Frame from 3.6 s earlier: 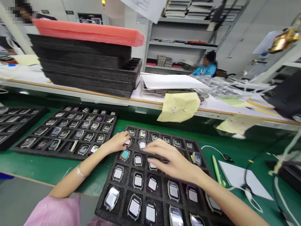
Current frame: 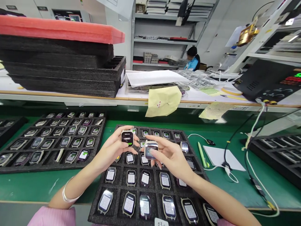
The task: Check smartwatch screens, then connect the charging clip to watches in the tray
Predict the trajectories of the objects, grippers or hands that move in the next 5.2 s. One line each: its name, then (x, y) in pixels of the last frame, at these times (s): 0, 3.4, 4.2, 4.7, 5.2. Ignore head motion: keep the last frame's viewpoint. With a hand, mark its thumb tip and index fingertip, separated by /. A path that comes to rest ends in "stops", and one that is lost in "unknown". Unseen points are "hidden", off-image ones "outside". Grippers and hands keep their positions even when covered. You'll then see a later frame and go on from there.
square smartwatch: (127, 138) (124, 150) (142, 147) (141, 147) (141, 149)
square smartwatch: (151, 149) (165, 144) (162, 148) (163, 149) (163, 153)
left hand: (130, 142)/(134, 128) (140, 167)/(140, 137) (148, 147)/(150, 136) (149, 153)/(149, 134) (149, 154)/(150, 138)
right hand: (151, 150)/(145, 136) (166, 150)/(162, 133) (163, 152)/(159, 137) (164, 155)/(159, 137) (165, 152)/(159, 140)

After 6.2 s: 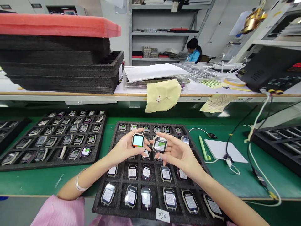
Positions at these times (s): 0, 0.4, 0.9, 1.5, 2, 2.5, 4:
square smartwatch: (138, 141) (131, 139) (120, 136) stops
square smartwatch: (160, 144) (145, 132) (133, 137) stops
square smartwatch: (116, 149) (116, 149) (116, 149) (117, 149) (127, 139) (142, 132) (142, 134)
square smartwatch: (131, 152) (131, 152) (131, 152) (130, 150) (144, 137) (153, 132) (157, 137)
left hand: (146, 149)/(146, 129) (138, 150)/(134, 125) (122, 141)/(123, 132) (113, 153)/(117, 148) (127, 146)/(127, 134) (143, 142)/(142, 126) (142, 141)/(144, 128)
right hand: (159, 154)/(156, 132) (143, 138)/(142, 125) (132, 140)/(131, 133) (132, 155)/(129, 147) (141, 146)/(141, 130) (152, 138)/(150, 124) (159, 133)/(152, 127)

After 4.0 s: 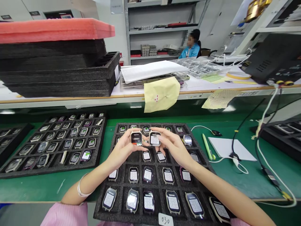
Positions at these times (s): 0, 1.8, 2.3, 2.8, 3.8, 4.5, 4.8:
square smartwatch: (136, 139) hidden hidden (108, 146) (145, 137) (145, 136) (143, 136)
square smartwatch: (155, 139) hidden hidden (164, 129) (164, 133) (165, 138) (162, 136)

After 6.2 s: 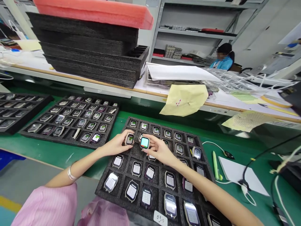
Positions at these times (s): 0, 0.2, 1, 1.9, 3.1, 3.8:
square smartwatch: (129, 139) (126, 140) (126, 146) stops
square smartwatch: (145, 143) (141, 143) (137, 147) hidden (137, 150) (137, 150)
square smartwatch: (152, 155) (152, 155) hidden (152, 156) (164, 128) (167, 133)
square smartwatch: hidden hidden hidden (166, 160) (197, 130) (194, 134)
left hand: (132, 146)/(135, 133) (127, 146)/(131, 135) (124, 149)/(130, 141) (148, 158)/(150, 153) (174, 136)/(173, 120) (175, 131)/(179, 124)
right hand: (144, 151)/(142, 136) (141, 149)/(138, 136) (136, 154)/(133, 141) (167, 166)/(164, 157) (188, 136)/(189, 119) (195, 131)/(188, 125)

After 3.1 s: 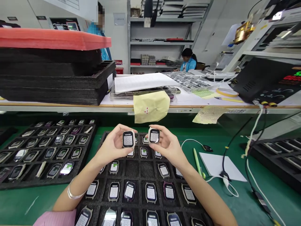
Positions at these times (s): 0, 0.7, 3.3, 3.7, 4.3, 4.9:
square smartwatch: (128, 139) (133, 143) hidden (97, 157) (129, 147) (125, 146)
square smartwatch: (154, 136) (153, 142) hidden (152, 140) (153, 145) (148, 144)
left hand: (135, 147)/(133, 130) (136, 141)/(141, 133) unknown
right hand: (149, 143)/(150, 126) (155, 137)/(150, 131) unknown

